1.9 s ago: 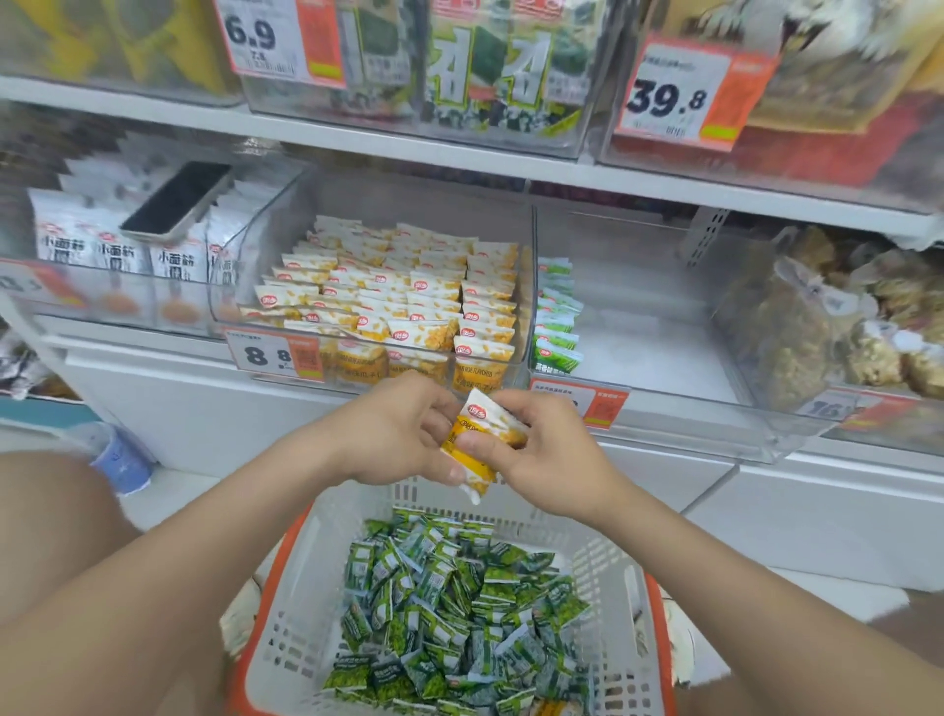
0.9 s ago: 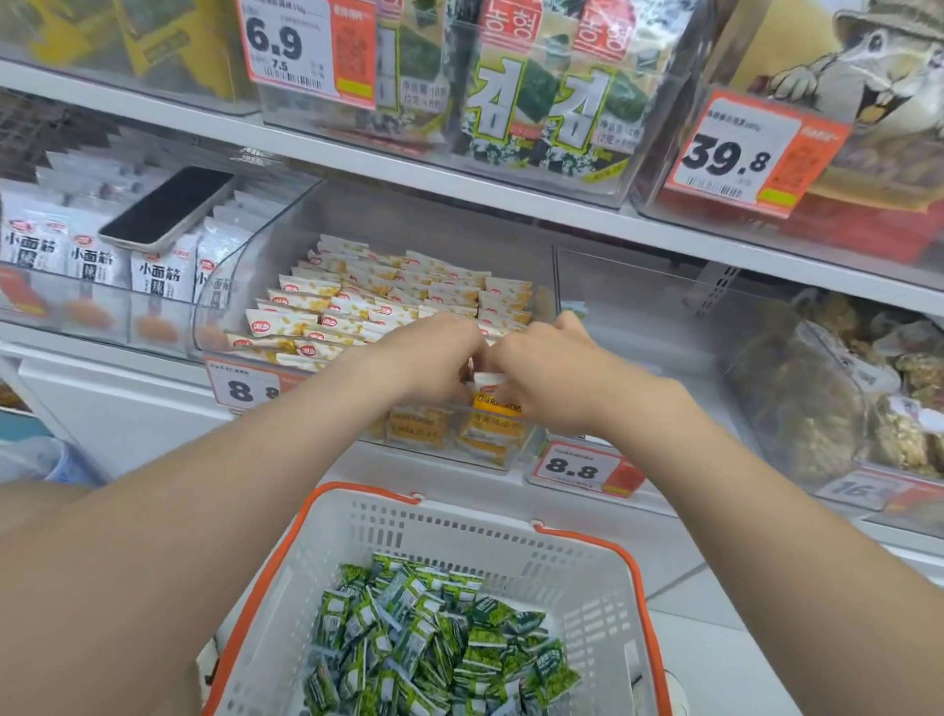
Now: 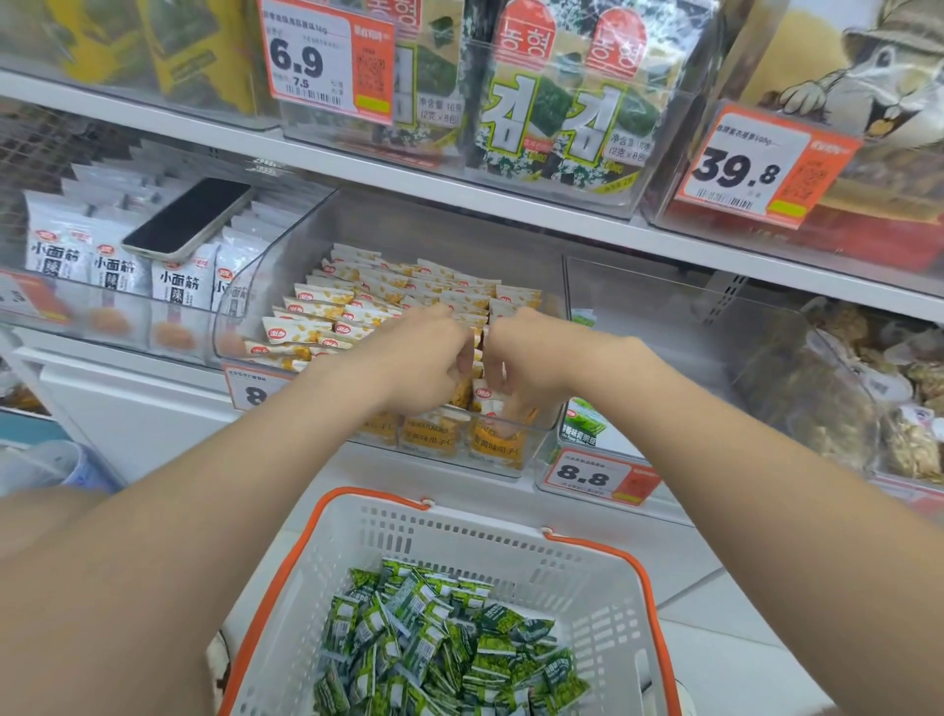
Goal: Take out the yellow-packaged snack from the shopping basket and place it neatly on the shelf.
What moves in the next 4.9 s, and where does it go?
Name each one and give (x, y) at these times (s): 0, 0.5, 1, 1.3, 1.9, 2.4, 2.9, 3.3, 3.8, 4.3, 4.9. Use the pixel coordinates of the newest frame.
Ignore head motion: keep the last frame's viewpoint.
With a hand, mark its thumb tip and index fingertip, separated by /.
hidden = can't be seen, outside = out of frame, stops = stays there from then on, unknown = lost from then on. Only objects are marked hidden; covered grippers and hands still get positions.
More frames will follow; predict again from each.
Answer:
yellow snack packet: outside outside outside outside outside outside outside outside (501, 662) (497, 475) (508, 375)
left hand: (444, 362)/(465, 370) (450, 377)/(449, 350) (461, 383)/(447, 373) (474, 401)/(449, 378) (513, 633)/(510, 616) (506, 680)/(484, 675) (502, 677)/(483, 673) (503, 663)/(487, 660) (444, 559)/(424, 557) (485, 472)/(477, 435) (380, 384)/(406, 362)
right hand: (497, 427)/(501, 390) (490, 423)/(502, 390) (503, 414)/(493, 391) (500, 417)/(494, 398) (561, 668)/(545, 671) outside outside outside (467, 624)/(464, 580) (486, 460)/(535, 421) (518, 380)/(527, 347)

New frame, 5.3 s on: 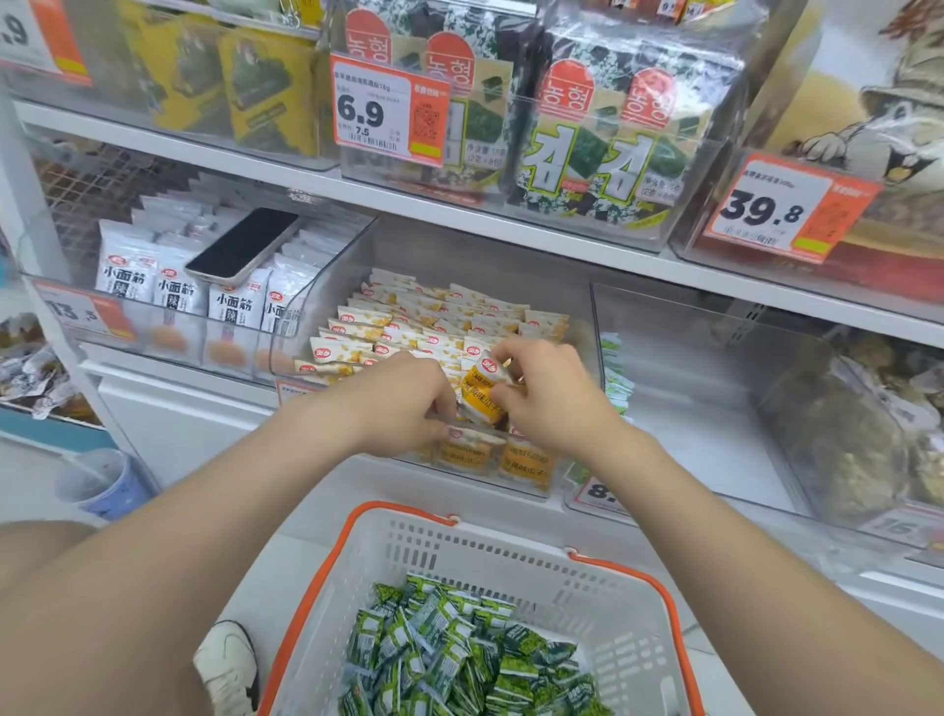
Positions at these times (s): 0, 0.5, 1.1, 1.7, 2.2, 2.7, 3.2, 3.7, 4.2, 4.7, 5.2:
yellow snack packet: (482, 387) (479, 391) (463, 347) (418, 381) (429, 391) (429, 393) (447, 397) hidden hidden hidden hidden
left hand: (451, 424)/(450, 426) (401, 379)/(418, 401) (394, 391)/(423, 416) (421, 376)/(426, 359) (424, 404)/(429, 396) (420, 404)/(408, 391) (434, 416)/(424, 402) (459, 395)/(466, 357) (468, 443)/(442, 365) (435, 379)/(419, 344) (420, 380)/(424, 351)
right hand: (494, 388)/(491, 370) (473, 417)/(474, 395) (455, 354)/(483, 364) (439, 367)/(431, 375) (448, 378)/(464, 377) (446, 384)/(453, 380) (480, 420)/(481, 403) (456, 423)/(491, 354) (484, 387)/(503, 382) (454, 368)/(473, 333) (417, 375)/(433, 356)

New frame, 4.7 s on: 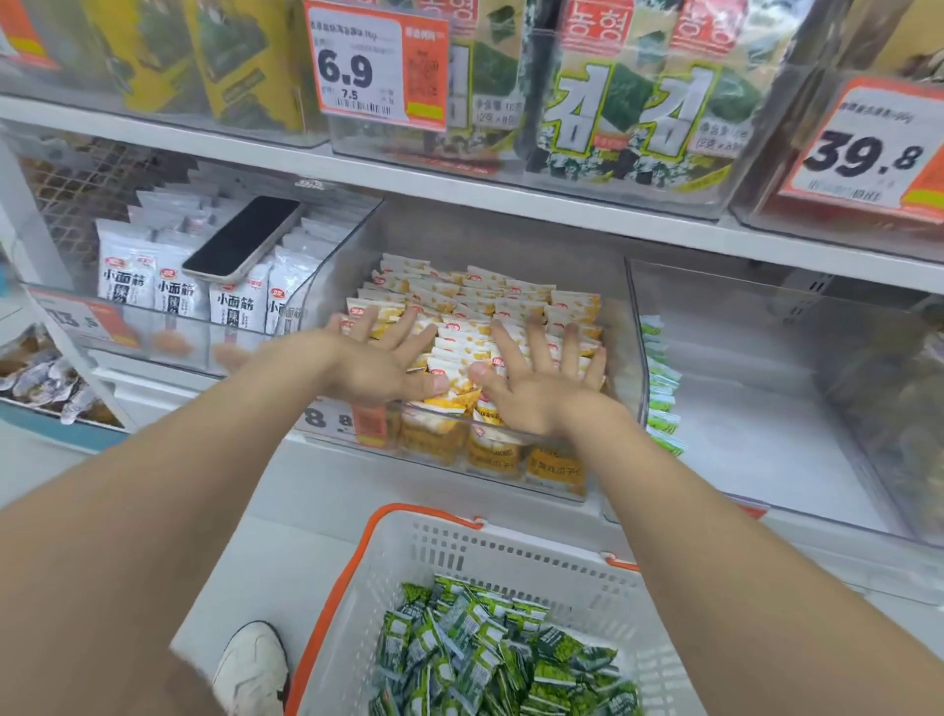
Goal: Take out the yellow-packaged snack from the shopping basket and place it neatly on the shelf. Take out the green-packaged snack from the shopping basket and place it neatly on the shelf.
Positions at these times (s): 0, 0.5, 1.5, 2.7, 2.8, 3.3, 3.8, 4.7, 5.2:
left hand: (451, 380)/(434, 339) (434, 382)/(438, 348) (382, 401)/(395, 358) (459, 386)/(460, 343) (480, 404)/(480, 366) (491, 414)/(483, 402) (481, 386)/(468, 319) (455, 314)/(446, 285) (472, 322)/(456, 273)
right hand: (472, 365)/(493, 324) (430, 376)/(448, 353) (400, 381)/(420, 319) (458, 380)/(473, 347) (484, 433)/(505, 387) (499, 430)/(511, 417) (485, 381)/(501, 359) (477, 316)/(510, 292) (478, 312)/(510, 287)

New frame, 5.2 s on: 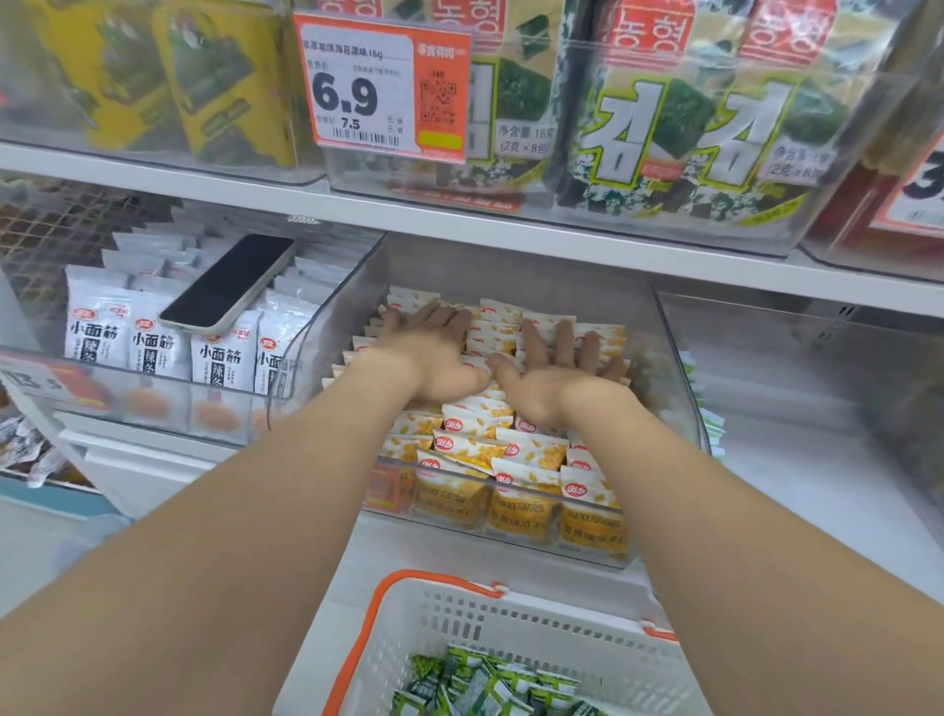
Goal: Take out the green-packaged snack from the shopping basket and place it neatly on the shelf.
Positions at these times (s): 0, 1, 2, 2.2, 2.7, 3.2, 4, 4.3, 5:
green snack packet: hidden hidden hidden hidden hidden hidden (766, 697) (846, 549) (684, 498)
left hand: (488, 365)/(466, 310) (439, 493)/(441, 479) (557, 460)/(574, 446) (605, 559)/(614, 553) outside outside (785, 683)/(794, 686) (916, 566)/(901, 605) (729, 458)/(732, 445)
right hand: (495, 355)/(527, 324) (510, 496)/(525, 492) (624, 547)/(619, 538) (707, 695)/(662, 663) outside outside outside outside (740, 550)/(729, 497)

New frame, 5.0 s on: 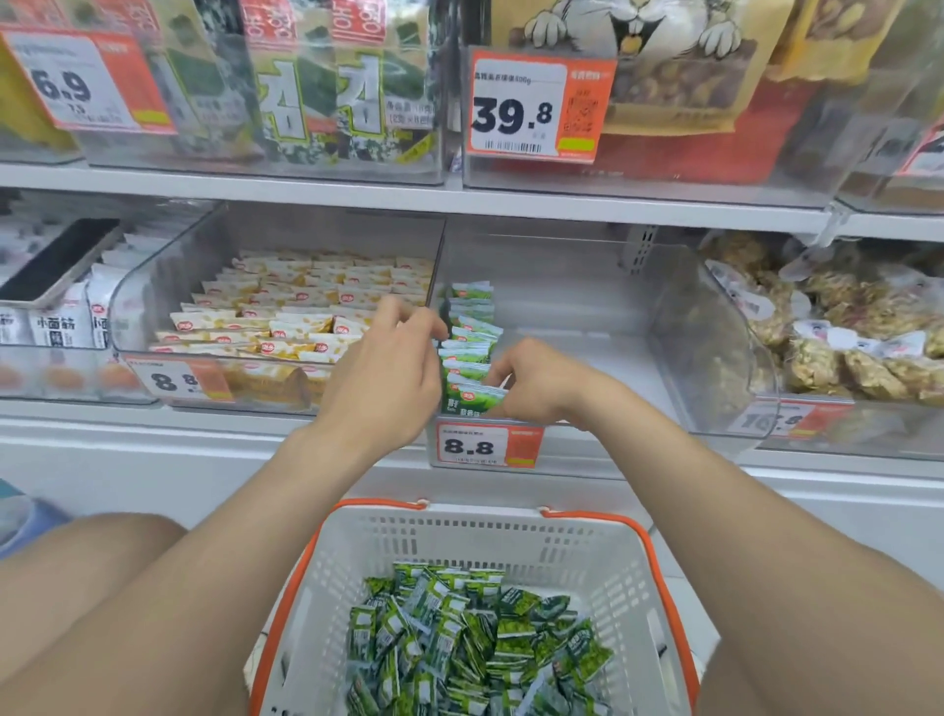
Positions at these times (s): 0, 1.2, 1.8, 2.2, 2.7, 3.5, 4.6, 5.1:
green snack packet: hidden hidden hidden (495, 562) (526, 342) (464, 403) (456, 398) (456, 398)
left hand: (426, 340)/(444, 334) (372, 694)/(411, 649) (399, 656)/(412, 648) (471, 568)/(492, 527) (519, 373)/(493, 354) (450, 364)/(471, 364) (428, 330)/(441, 282) (433, 322)/(433, 300)
right hand: (477, 416)/(487, 383) (507, 654)/(505, 661) (499, 596)/(488, 586) (509, 627)/(546, 567) (514, 349)/(524, 347) (474, 415)/(495, 412) (491, 344)/(497, 352) (490, 346)/(494, 352)

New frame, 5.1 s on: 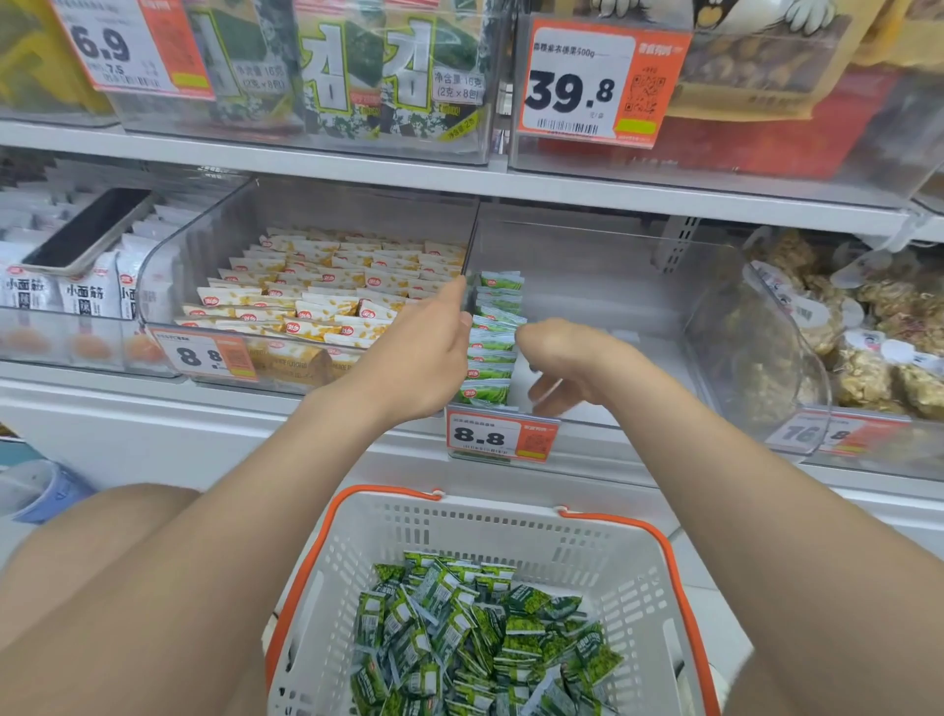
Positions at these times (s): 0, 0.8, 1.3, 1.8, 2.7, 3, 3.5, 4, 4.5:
green snack packet: hidden hidden hidden (520, 665) (572, 398) (583, 331) (541, 298) stops
left hand: (467, 311)/(467, 288) (509, 580)/(494, 612) outside (526, 665)/(521, 678) (546, 342)/(536, 375) (476, 318)/(479, 272) (467, 332)/(486, 334) (478, 334)/(493, 314) (491, 528)/(449, 534)
right hand: (522, 339)/(524, 346) (542, 559)/(549, 578) (582, 656)/(589, 675) (604, 655)/(576, 636) (569, 400)/(563, 388) (576, 340)/(584, 343) (548, 304)/(575, 278) (554, 305)/(549, 319) (562, 537)/(558, 542)

